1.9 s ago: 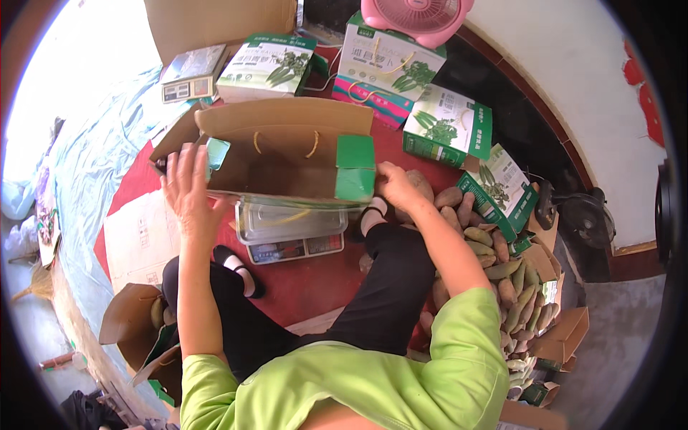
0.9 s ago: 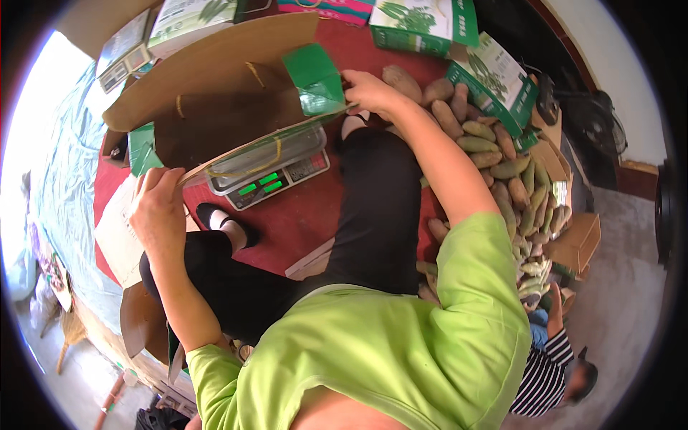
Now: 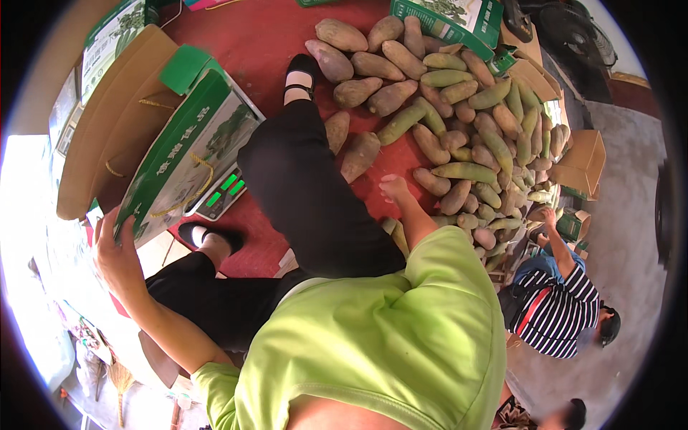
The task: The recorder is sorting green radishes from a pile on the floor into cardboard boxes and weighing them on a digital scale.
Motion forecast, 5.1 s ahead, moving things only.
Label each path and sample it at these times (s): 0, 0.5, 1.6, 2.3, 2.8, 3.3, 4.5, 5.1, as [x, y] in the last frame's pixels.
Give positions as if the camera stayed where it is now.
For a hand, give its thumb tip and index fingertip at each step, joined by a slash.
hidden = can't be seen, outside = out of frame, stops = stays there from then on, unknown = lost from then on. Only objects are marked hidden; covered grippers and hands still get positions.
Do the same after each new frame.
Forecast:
open green and white radish box: [161, 140] [167, 134] [136, 149] [146, 148] [161, 134] [161, 139] [139, 151] [149, 145]
plump green radish: [401, 124] [415, 125] [295, 16] hidden hidden hidden [186, 131] [186, 131]
muddy brown radish: [454, 140] [454, 140] [454, 140] [454, 140] [454, 140] [452, 140] [251, 31] hidden
left hand: [127, 218]/[120, 208] [130, 215]/[125, 210] [138, 219]/[135, 218] [138, 218]/[133, 214] [130, 218]/[127, 212] [123, 223]/[118, 218] [143, 223]/[141, 221] [135, 220]/[132, 214]
right hand: [381, 185]/[382, 180] [394, 136]/[402, 137] [335, 48]/[332, 18] [162, 117]/[158, 110] [400, 113]/[410, 101] [439, 140]/[455, 134] [310, 52]/[299, 44] [169, 114]/[154, 122]

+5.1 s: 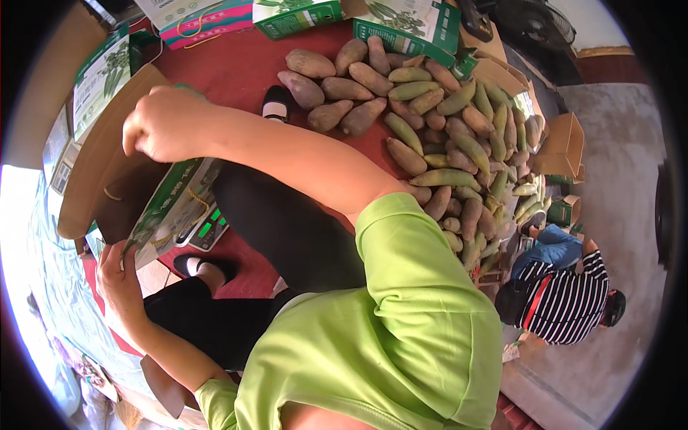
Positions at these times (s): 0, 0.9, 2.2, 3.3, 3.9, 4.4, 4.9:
open green and white radish box: [140, 177] [151, 176] [132, 185] [147, 166] [153, 169] [150, 165] [147, 174]
long curved green radish: [444, 178] [452, 178] [374, 100] [169, 148] stops
left hand: [130, 247]/[127, 242] [115, 249]/[112, 245] [142, 252]/[139, 250] [125, 246]/[122, 240] [122, 247]/[118, 241] [121, 248]/[118, 243] [130, 248]/[126, 243]
right hand: [156, 146]/[144, 155] [417, 185]/[414, 179] [418, 94]/[421, 76] [245, 99]/[240, 91] [315, 189]/[311, 184] [382, 190]/[382, 177] [381, 204]/[386, 185]

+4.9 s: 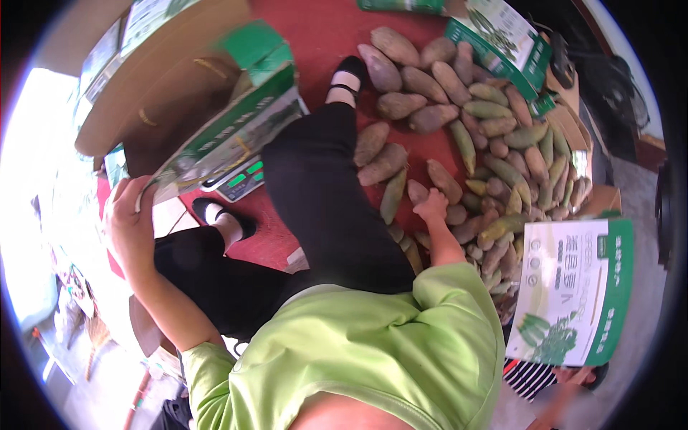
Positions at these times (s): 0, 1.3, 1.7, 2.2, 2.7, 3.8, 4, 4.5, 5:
open green and white radish box: [193, 107] [189, 123] [191, 116] [177, 118] [162, 128] [189, 127] [201, 121] [193, 114] [181, 118]
tapered green radish: [393, 195] [393, 195] [393, 195] [402, 177] [413, 151] [226, 102] stops
green radish with thin root: hidden [407, 225] [407, 225] [407, 225] [407, 225] [407, 225] [407, 225] [414, 214] [408, 190]
left hand: [151, 185]/[148, 178] [155, 182]/[151, 176] [150, 184]/[147, 177] [158, 190]/[154, 184] [162, 200]/[163, 195] [153, 188]/[150, 182] [152, 181]/[149, 175] [147, 185]/[144, 179] [159, 188]/[157, 183]
right hand: [421, 209]/[431, 192] [399, 92]/[403, 80] [409, 189]/[418, 184] [394, 182]/[404, 171] [418, 152]/[433, 134] [396, 92]/[398, 87] [419, 176]/[427, 170] [403, 228]/[424, 219] [416, 193]/[427, 187]

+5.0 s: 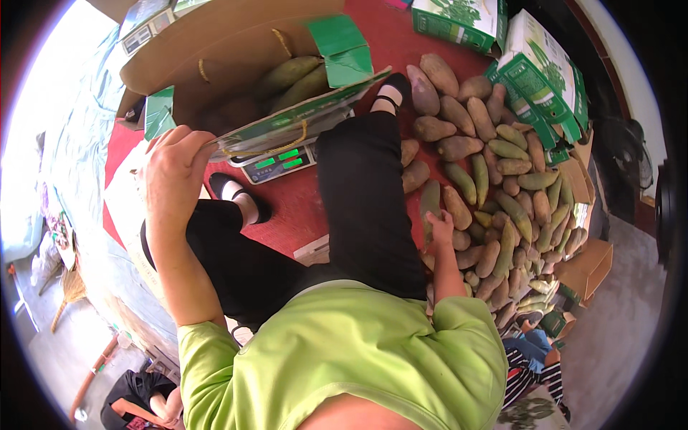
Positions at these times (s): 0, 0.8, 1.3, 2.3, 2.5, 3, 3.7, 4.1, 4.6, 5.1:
open green and white radish box: [256, 81] [243, 82] [246, 75] [264, 76] [262, 75] [249, 80] [249, 92] [258, 104] [264, 97] [260, 98]
green radish with thin root: [430, 206] [324, 32] hidden hidden hidden [250, 103] hidden hidden hidden hidden
bent green radish: hidden hidden [506, 250] [453, 228] [445, 228] [452, 184] [264, 83] [264, 83] hidden hidden
left hand: [211, 144]/[210, 138] [210, 144]/[208, 139] [211, 143]/[209, 134] [194, 138]/[193, 128] [195, 140]/[194, 132] [210, 145]/[208, 141] [213, 140]/[209, 134] [208, 139]/[207, 128] [200, 134]/[198, 121] [199, 137]/[195, 122]
right hand: [429, 213]/[439, 210] [370, 61]/[368, 17] [264, 72]/[254, 50] [455, 231]/[467, 230] [444, 217]/[462, 210] [455, 176]/[474, 165] [401, 27]/[401, 14] [454, 153]/[456, 147] [435, 236]/[440, 234] [473, 229]/[483, 238]

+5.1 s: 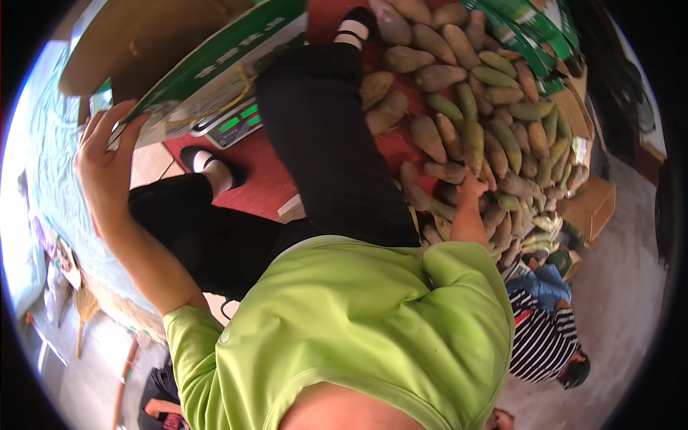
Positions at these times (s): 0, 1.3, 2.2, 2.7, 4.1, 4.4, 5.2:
open green and white radish box: [188, 59] [191, 61] [196, 62] [193, 64] [197, 43] [194, 41] [122, 228]
long brownish green radish: [417, 191] [420, 122] [283, 61] [188, 43] stops
left hand: [133, 120]/[126, 106] [143, 117]/[135, 110] [137, 119]/[132, 109] [138, 119]/[131, 107] [111, 109]/[122, 116] [105, 115]/[123, 115] [116, 298]/[121, 282]
right hand: [467, 164]/[478, 173] [423, 130]/[431, 118] [402, 31]/[402, 20] [413, 142]/[413, 138] outside outside [104, 186]/[108, 164]

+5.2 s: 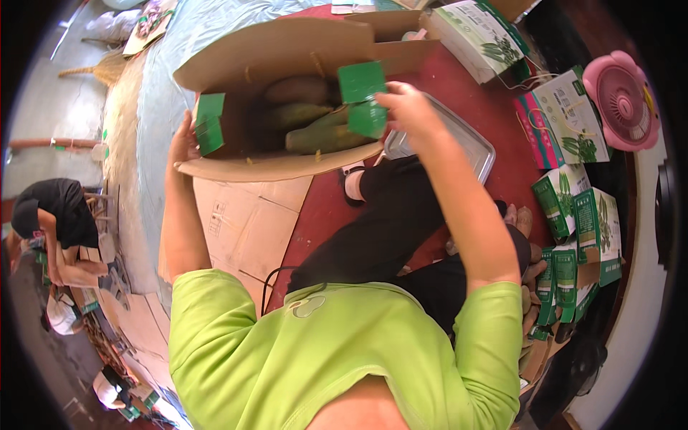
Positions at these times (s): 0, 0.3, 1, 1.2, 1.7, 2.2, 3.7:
open green and white radish box: [288, 107] [223, 182] [222, 229] [228, 227] [284, 230] stops
green and white radish box: [597, 226] [597, 226] [597, 226] [597, 226] [597, 226] [597, 226] [598, 243]
left hand: [186, 113]/[207, 116] [148, 181]/[166, 183] [175, 222]/[172, 223] [175, 217]/[172, 220] [258, 95]/[261, 83] [460, 186]/[465, 178] [444, 175]/[452, 164]
right hand: [374, 97]/[376, 88] [282, 181]/[293, 165] [347, 141]/[341, 128] [469, 130]/[466, 119] [527, 191]/[527, 182] [572, 259]/[571, 259] [609, 271]/[612, 266]

